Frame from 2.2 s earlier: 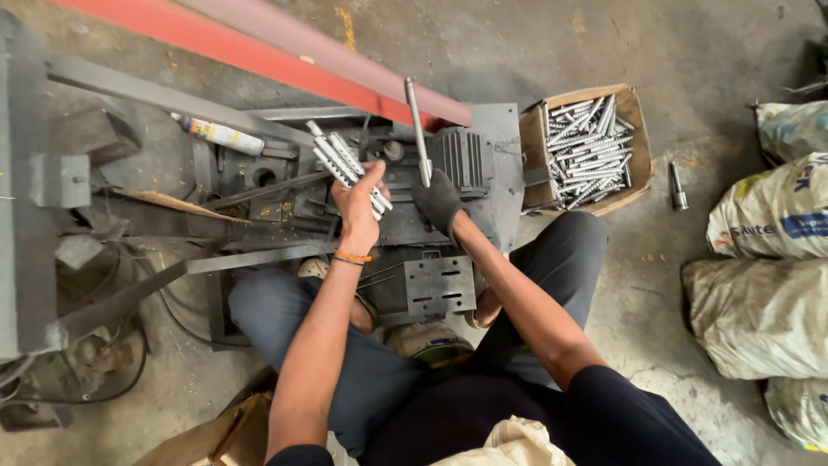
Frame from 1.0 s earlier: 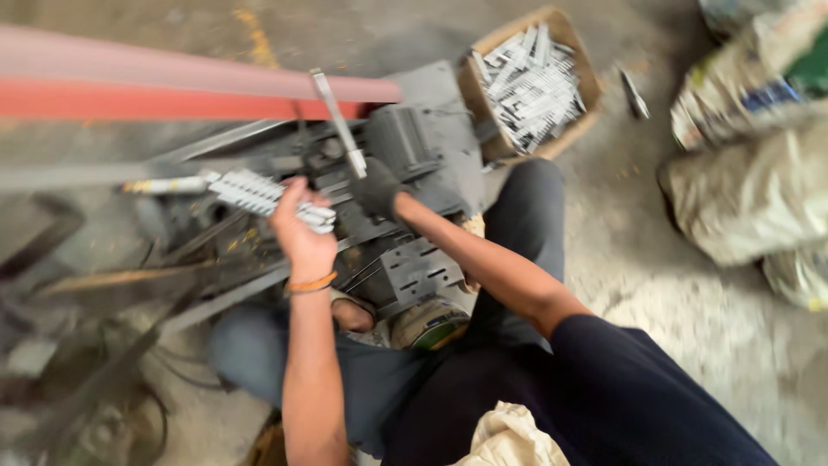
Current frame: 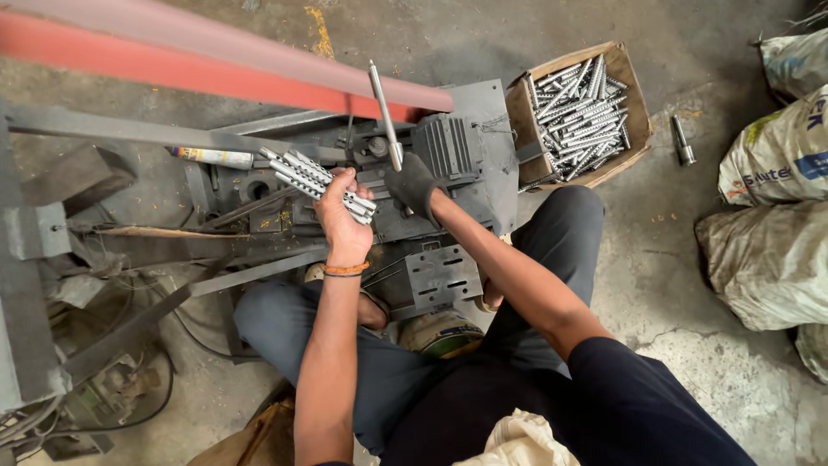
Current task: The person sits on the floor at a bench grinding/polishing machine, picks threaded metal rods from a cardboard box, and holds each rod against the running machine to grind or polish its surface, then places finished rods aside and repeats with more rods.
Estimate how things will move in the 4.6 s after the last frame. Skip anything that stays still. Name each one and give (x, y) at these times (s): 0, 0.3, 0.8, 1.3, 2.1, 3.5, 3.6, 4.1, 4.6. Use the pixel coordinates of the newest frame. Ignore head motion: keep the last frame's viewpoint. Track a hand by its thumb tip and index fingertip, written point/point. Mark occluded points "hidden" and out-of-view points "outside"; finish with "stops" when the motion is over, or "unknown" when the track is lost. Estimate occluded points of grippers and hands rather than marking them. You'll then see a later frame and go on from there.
bundle of perforated metal tubes: (318, 183) (309, 192) (295, 195) (281, 201) (252, 218) (284, 223) (286, 221) (293, 213) (296, 208)
steel mandrel rod with handle: (395, 149) (386, 143) (373, 126) (349, 114) (333, 114) (347, 167) (361, 173) (373, 189) (377, 175)
perforated metal tube: (383, 106) (375, 100) (360, 80) (335, 63) (324, 60) (330, 122) (347, 129) (360, 146) (367, 136)
left hand: (350, 173)/(344, 177) (341, 180)/(334, 183) (330, 182)/(323, 186) (317, 189)/(310, 192) (294, 208)/(285, 208) (316, 212)/(310, 215) (318, 210)/(312, 216) (324, 201)/(317, 208) (330, 198)/(320, 202)
right hand: (385, 172)/(391, 178) (380, 170)/(382, 180) (355, 152)/(365, 161) (333, 132)/(343, 150) (316, 137)/(318, 149) (341, 212)/(335, 210) (347, 214)/(350, 219) (364, 218)/(373, 228) (362, 208)/(369, 214)

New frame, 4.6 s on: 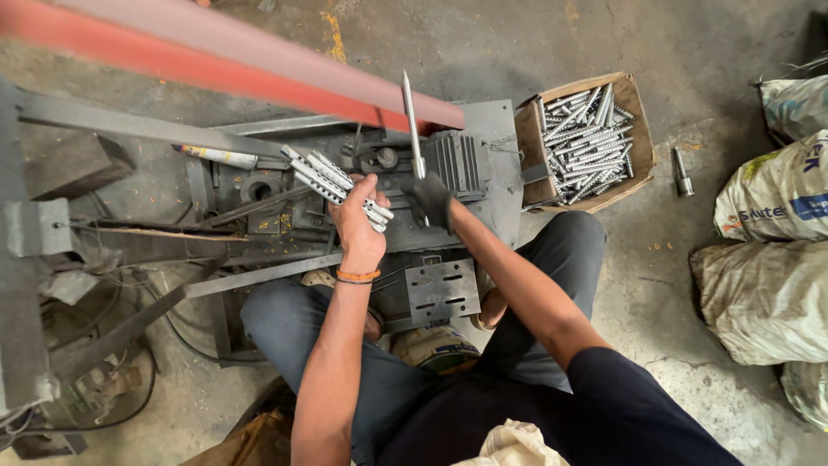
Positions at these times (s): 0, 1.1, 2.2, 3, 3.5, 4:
bundle of perforated metal tubes: (336, 186) (328, 182) (341, 213) (351, 270) (357, 265) (363, 256)
steel mandrel rod with handle: (418, 162) (402, 117) (426, 216) (433, 283) stops
perforated metal tube: (411, 119) (404, 70) (392, 163) (392, 242) (394, 243) (407, 242)
left hand: (373, 178)/(362, 183) (365, 177)/(353, 180) (382, 206)/(369, 204) (391, 273)/(383, 257) (392, 268)/(385, 254) (401, 259)/(392, 246)
right hand: (399, 196)/(405, 202) (382, 129)/(382, 137) (418, 226)/(426, 227) (431, 290)/(442, 284) (429, 291)/(439, 282) (420, 304)/(428, 302)

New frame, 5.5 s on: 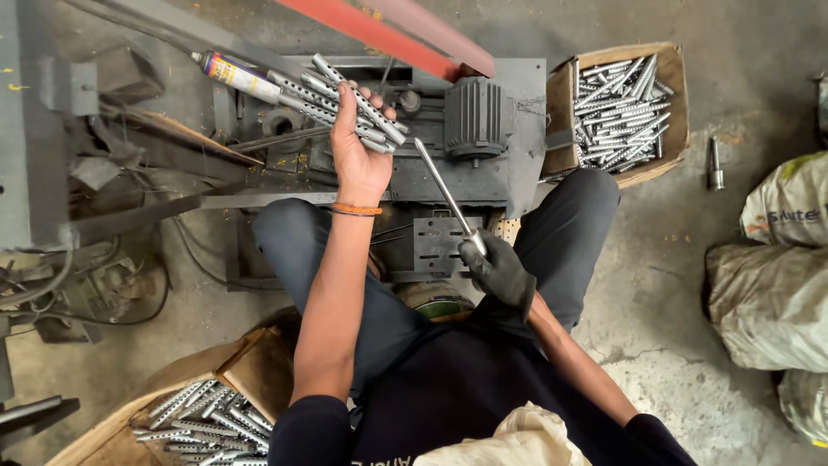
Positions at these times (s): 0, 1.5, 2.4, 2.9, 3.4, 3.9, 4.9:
bundle of perforated metal tubes: (339, 106) (303, 66) (304, 66) (306, 62) (322, 54) (328, 46) (329, 38)
steel mandrel rod with handle: (466, 228) (391, 72) (382, 61) (380, 40) (390, 12) outside outside
perforated metal tube: (360, 100) (388, 23) (380, 11) outside outside outside outside
left hand: (341, 89)/(354, 93) (318, 44)/(323, 57) (320, 47)/(322, 61) (322, 42)/(325, 56) (339, 35)/(339, 48) (345, 27)/(345, 40) (347, 19)/(347, 33)
right hand: (463, 246)/(462, 254) (375, 88)/(383, 99) (365, 77)/(375, 92) (365, 59)/(367, 72) (369, 27)/(375, 46) (375, 1)/(381, 16) (379, 0)/(383, 11)

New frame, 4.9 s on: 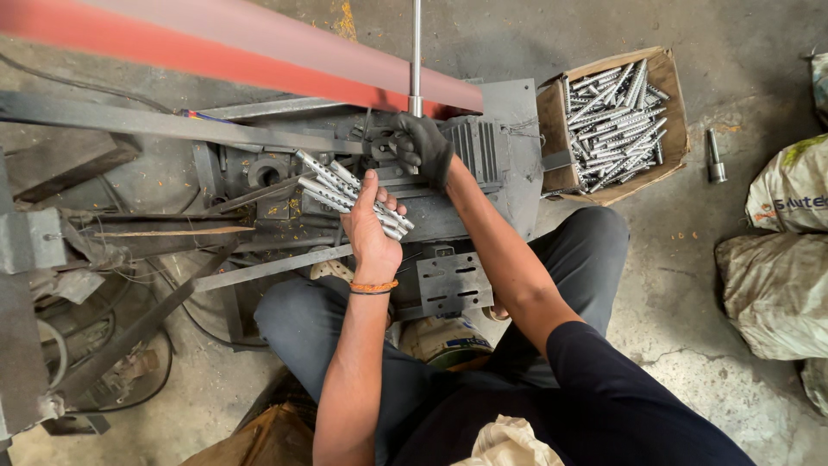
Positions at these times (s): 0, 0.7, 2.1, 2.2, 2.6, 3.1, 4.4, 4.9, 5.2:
bundle of perforated metal tubes: (352, 195) (354, 189) (346, 219) (343, 220) (345, 218) (368, 255) (378, 264) (356, 267) (363, 261)
steel mandrel rod with handle: (415, 101) (406, 98) (433, 193) (429, 193) (418, 187) (458, 262) (493, 331) (594, 249) (592, 265)
perforated metal tube: (417, 47) (402, 43) (421, 144) (417, 144) (402, 135) (410, 207) (465, 262) hidden hidden
left hand: (371, 173)/(370, 184) (374, 168)/(373, 181) (365, 197)/(366, 206) (362, 198)/(364, 207) (370, 201)/(369, 203) (406, 246)/(397, 239) (412, 263)/(404, 257) (363, 252)/(379, 250) (376, 243)/(392, 238)
right hand: (396, 121)/(403, 134) (391, 122)/(392, 133) (419, 223)/(430, 236) (415, 223)/(426, 236) (405, 214)/(412, 219) (445, 281)/(461, 281) (474, 350)/(496, 371) (605, 212)/(607, 225) (575, 280)/(561, 290)

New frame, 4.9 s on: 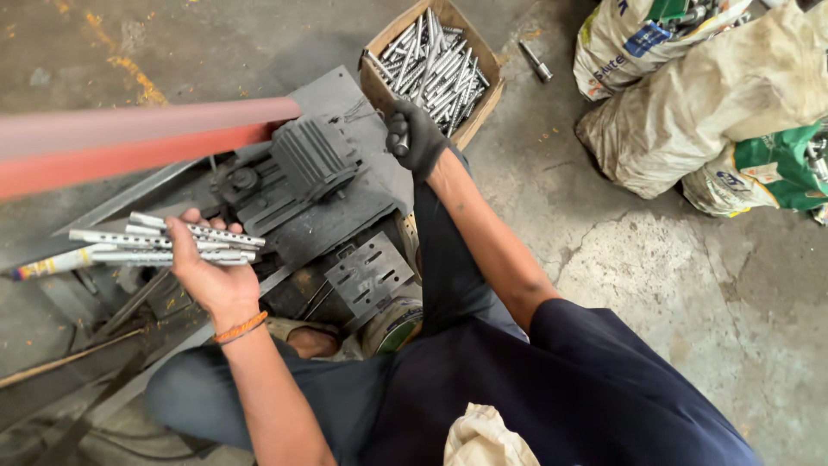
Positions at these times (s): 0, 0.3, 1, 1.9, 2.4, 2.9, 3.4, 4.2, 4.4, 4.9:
bundle of perforated metal tubes: (171, 242) (168, 230) (132, 244) (130, 207) (145, 205) (141, 206) (140, 206) (139, 207) (139, 206) (158, 184)
steel mandrel rod with handle: (402, 137) (387, 143) (344, 247) (227, 162) (226, 162) (222, 162) (214, 159) (199, 151) (199, 147) (207, 116)
perforated metal tube: hidden hidden (174, 221) (191, 121) (190, 119) (185, 119) (178, 116) (163, 108) (162, 104) (173, 75)
left hand: (167, 224)/(190, 219) (168, 208)/(190, 200) (154, 212)/(158, 205) (125, 176)/(144, 189) (141, 174)/(154, 186) (136, 176)/(150, 190) (132, 176)/(151, 194) (131, 177)/(150, 194) (131, 178)/(151, 196) (153, 156)/(168, 176)
right hand: (391, 103)/(397, 112) (381, 162)/(380, 178) (351, 266)/(360, 263) (222, 187)/(235, 192) (226, 186)/(240, 195) (218, 187)/(232, 194) (213, 185)/(227, 195) (197, 177)/(213, 188) (195, 174)/(209, 184) (204, 143)/(220, 152)

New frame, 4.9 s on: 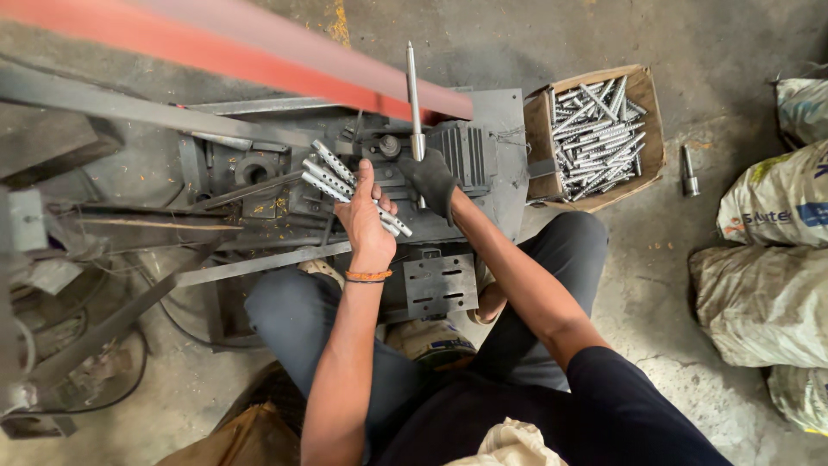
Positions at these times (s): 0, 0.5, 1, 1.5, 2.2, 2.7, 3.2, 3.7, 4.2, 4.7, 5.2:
bundle of perforated metal tubes: (353, 189) (386, 171) (393, 171) (402, 166) (400, 165) (402, 164) (403, 163) (393, 176) (380, 191) (375, 205) (355, 218)
steel mandrel rod with handle: (418, 140) (439, 111) (441, 101) (451, 87) (450, 91) (444, 92) (443, 94) (436, 126) (439, 167) (436, 191) (429, 243)
perforated metal tube: (414, 92) (435, 63) (438, 52) (452, 40) (450, 41) (442, 42) (440, 44) (428, 79) (429, 122) (416, 141) (390, 193)
left hand: (365, 164)/(364, 184) (397, 145)/(396, 166) (404, 147)/(402, 166) (413, 143)/(411, 163) (411, 142)/(409, 159) (412, 142)/(412, 159) (414, 141)/(413, 158) (405, 152)/(403, 173) (393, 168)/(391, 188) (393, 185)/(391, 202) (400, 206)/(386, 200)
right hand: (400, 161)/(408, 175) (420, 133)/(429, 152) (420, 119)/(431, 131) (435, 102)/(441, 118) (430, 106)/(439, 121) (427, 111)/(431, 120) (426, 115)/(435, 126) (424, 161)/(431, 168) (429, 198)/(438, 211) (422, 215)/(438, 231) (418, 261)/(429, 264)

